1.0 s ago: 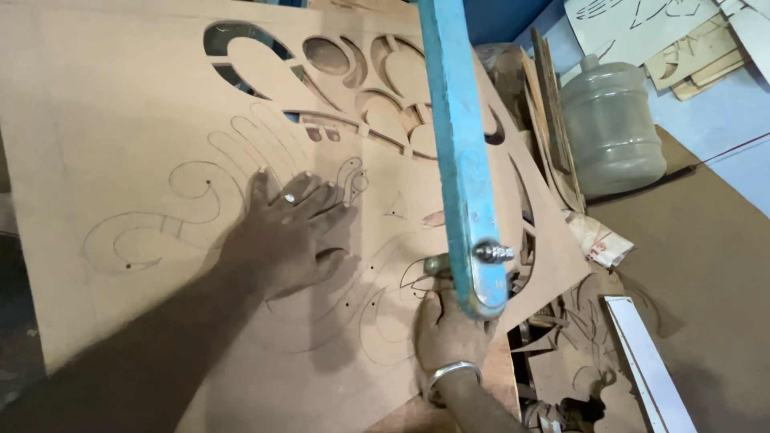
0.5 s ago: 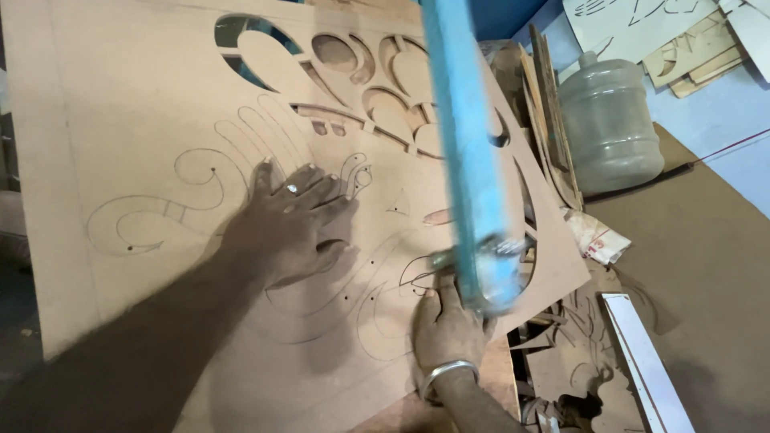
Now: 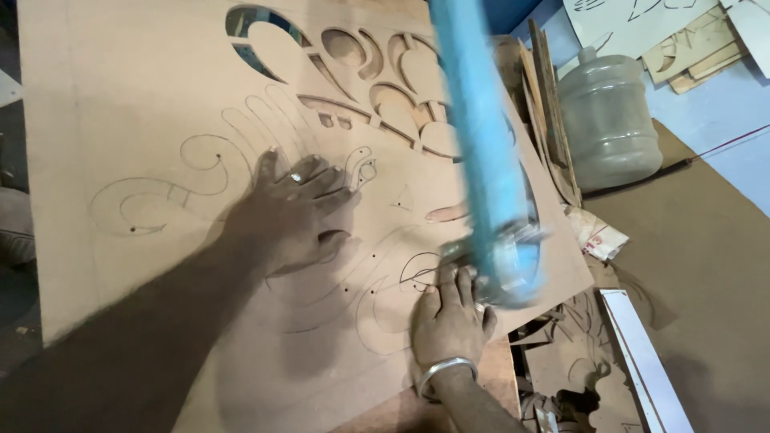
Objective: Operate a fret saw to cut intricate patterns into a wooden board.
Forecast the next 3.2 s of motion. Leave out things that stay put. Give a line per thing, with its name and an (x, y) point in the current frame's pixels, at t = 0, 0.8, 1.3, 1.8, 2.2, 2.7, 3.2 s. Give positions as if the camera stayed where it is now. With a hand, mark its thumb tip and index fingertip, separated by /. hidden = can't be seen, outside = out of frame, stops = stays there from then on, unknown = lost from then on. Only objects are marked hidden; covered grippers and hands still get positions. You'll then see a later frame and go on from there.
large wooden board with cut-out patterns: (313, 189) (320, 191) (324, 188) (332, 185) (342, 177) (343, 191) (336, 204)
left hand: (342, 239)/(353, 185) (341, 236)/(354, 185) (340, 230)/(353, 182) (344, 220)/(354, 173) (352, 213)/(357, 171) (343, 311)/(340, 262) (331, 330)/(330, 272)
right hand: (431, 292)/(447, 275) (428, 297)/(446, 271) (424, 298)/(441, 271) (420, 303)/(439, 272) (423, 297)/(442, 270) (422, 292)/(440, 265) (416, 271)/(410, 232)

